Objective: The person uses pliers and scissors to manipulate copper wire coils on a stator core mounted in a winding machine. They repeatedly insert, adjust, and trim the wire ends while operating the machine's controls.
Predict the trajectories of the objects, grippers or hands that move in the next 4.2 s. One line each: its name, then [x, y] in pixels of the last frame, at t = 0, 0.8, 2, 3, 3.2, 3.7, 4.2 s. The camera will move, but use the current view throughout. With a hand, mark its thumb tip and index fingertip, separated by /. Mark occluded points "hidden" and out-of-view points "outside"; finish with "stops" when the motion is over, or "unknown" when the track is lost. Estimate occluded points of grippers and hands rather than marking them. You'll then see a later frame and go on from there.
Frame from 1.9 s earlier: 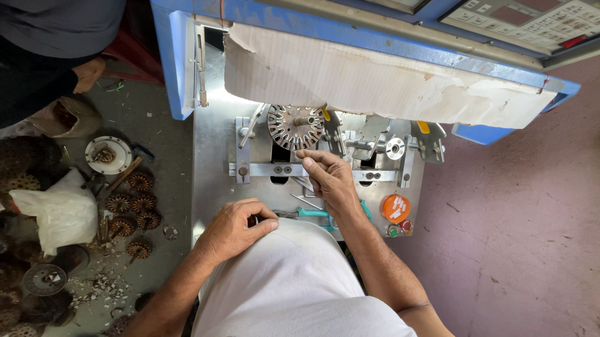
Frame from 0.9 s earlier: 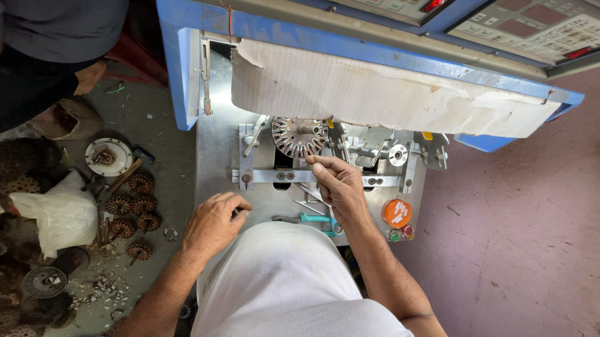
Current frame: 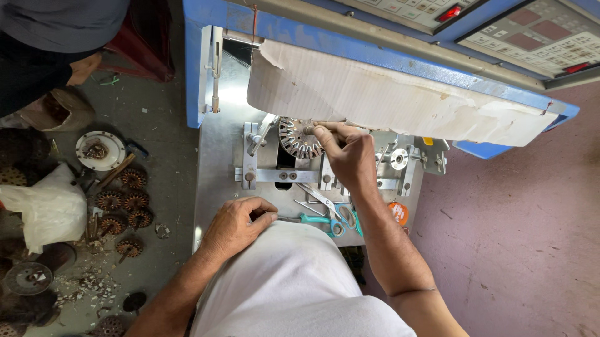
left hand: [276, 217]/[272, 214] [276, 216]/[273, 214] [271, 219]/[268, 217] [263, 219]/[261, 217] [262, 220]/[260, 218] [258, 218]/[256, 216] [252, 219]/[250, 217]
right hand: [319, 130]/[320, 124] [332, 125]/[332, 136] [324, 123]/[331, 144] [308, 143]/[313, 148] [335, 128]/[340, 134] [316, 143]/[321, 147] [300, 136]/[307, 142]

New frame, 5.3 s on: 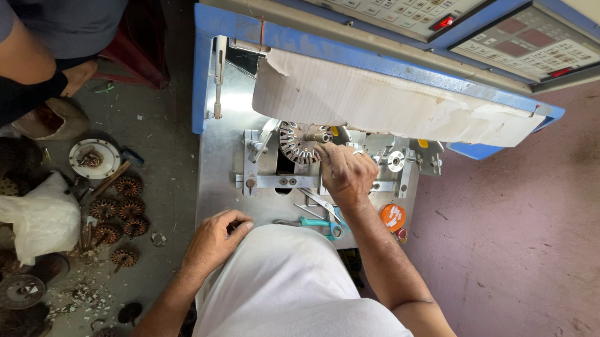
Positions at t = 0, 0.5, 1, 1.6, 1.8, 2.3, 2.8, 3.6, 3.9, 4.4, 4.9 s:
blue-handled scissors: [326, 207] [326, 207] [326, 207] [326, 207] [326, 207] [327, 207] [300, 230] [144, 166] [128, 160] hidden hidden
left hand: [251, 225]/[248, 224] [250, 229]/[247, 228] [260, 234]/[256, 232] [238, 227]/[227, 214] [236, 225]/[221, 212] [230, 217]/[220, 212] [274, 237]/[267, 214] [176, 191]/[182, 186] [156, 183]/[167, 183] [234, 207]/[217, 197] [233, 209]/[220, 198]
right hand: [317, 144]/[326, 150] [332, 128]/[332, 144] [317, 135]/[323, 142] [340, 196]/[345, 193] [337, 212]/[343, 207] [331, 220]/[337, 209] [301, 240]/[299, 229] [314, 218]/[310, 207] [315, 215]/[312, 204] [323, 205]/[320, 194] [319, 207]/[316, 198]

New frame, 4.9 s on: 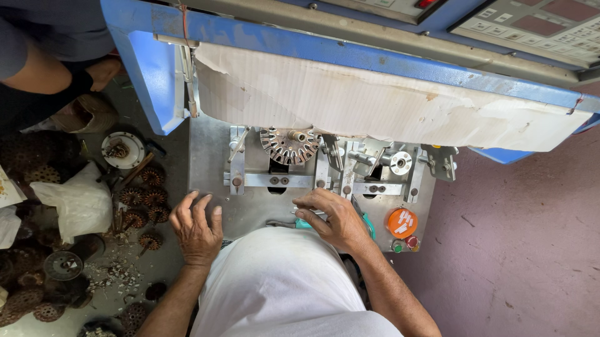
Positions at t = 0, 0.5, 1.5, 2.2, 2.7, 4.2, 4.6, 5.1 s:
round slotted stator core with shaft: [290, 141] [290, 141] [290, 141] [286, 168] [284, 162] [288, 154] [292, 156] [293, 155]
left hand: [219, 209]/[207, 197] [217, 208]/[207, 198] [240, 196]/[234, 188] [267, 171]/[273, 161] [260, 144]/[271, 136] [290, 212]/[292, 181] [255, 180]/[260, 153] [266, 173]/[269, 157]
right hand: [298, 215]/[297, 203] [302, 216]/[300, 204] [311, 179]/[312, 163] [311, 167]/[316, 163] [309, 163]/[314, 153] [319, 179]/[307, 145] [333, 213]/[333, 204] [331, 245]/[332, 238]

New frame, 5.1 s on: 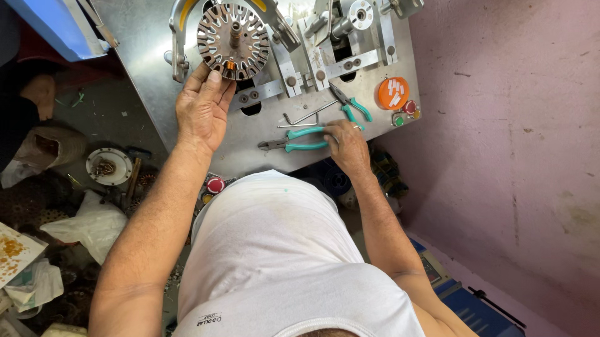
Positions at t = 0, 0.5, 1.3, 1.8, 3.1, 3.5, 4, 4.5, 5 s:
large teal-handled cutting pliers: [295, 141] [295, 141] [295, 141] [295, 141] [291, 153] [255, 136] [252, 129] [248, 122] [245, 122]
left hand: [216, 75]/[213, 60] [212, 95]/[211, 78] [218, 218]/[216, 206] [220, 187]/[219, 176] [213, 71]/[209, 37] [214, 94]/[216, 66] [217, 111]/[217, 96] [209, 67]/[229, 72] [210, 68]/[228, 76]
right hand: [326, 138]/[325, 131] [315, 142]/[313, 133] [230, 78]/[235, 67] [269, 120]/[265, 108] [284, 167]/[296, 170] [249, 139]/[243, 143] [243, 118]/[233, 130] [237, 100]/[232, 123] [229, 100]/[215, 133]

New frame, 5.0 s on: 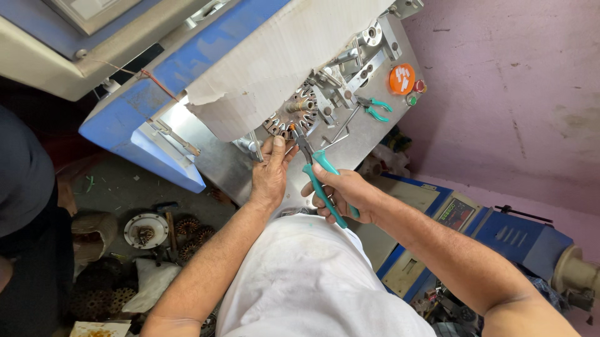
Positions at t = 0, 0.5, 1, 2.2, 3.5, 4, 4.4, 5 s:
round slotted stator core with shaft: [291, 112] [292, 117] [294, 116] [300, 120] [300, 109] stops
left hand: [277, 139]/[290, 138] [276, 140]/[288, 137] [276, 137]/[288, 130] [278, 136]/[287, 133] [279, 117]/[288, 113] stops
right hand: [315, 164]/[308, 193] [297, 184]/[302, 193] [322, 171]/[306, 184] [314, 165]/[308, 185] [316, 163]/[308, 189] [320, 158]/[309, 185] [309, 166]/[315, 194] [308, 166]/[309, 193]

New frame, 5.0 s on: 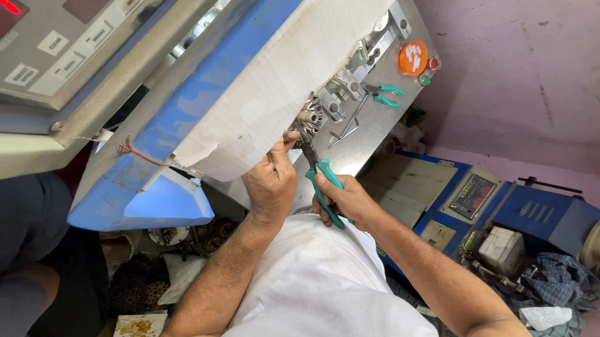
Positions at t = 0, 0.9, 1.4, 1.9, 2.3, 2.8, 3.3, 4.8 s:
large teal-handled cutting pliers: [319, 173] [355, 189] [351, 203] [362, 180] [367, 169] [369, 165] [360, 182] [348, 185]
round slotted stator core with shaft: [308, 117] [308, 117] [308, 117] [308, 117] [308, 117] [308, 117] [308, 117] [295, 125]
left hand: [279, 138]/[290, 132] [264, 172]/[267, 156] [263, 166]/[271, 153] [230, 124]/[224, 123] [248, 122]/[229, 121] [238, 130]/[233, 134] [313, 186]/[325, 163] [290, 143]/[293, 136]
right hand: [317, 176]/[321, 202] [350, 203]/[347, 208] [341, 215]/[346, 209] [357, 195]/[362, 188] [366, 185]/[367, 177] [367, 181]/[368, 172] [362, 195]/[364, 181] [305, 146]/[305, 140]

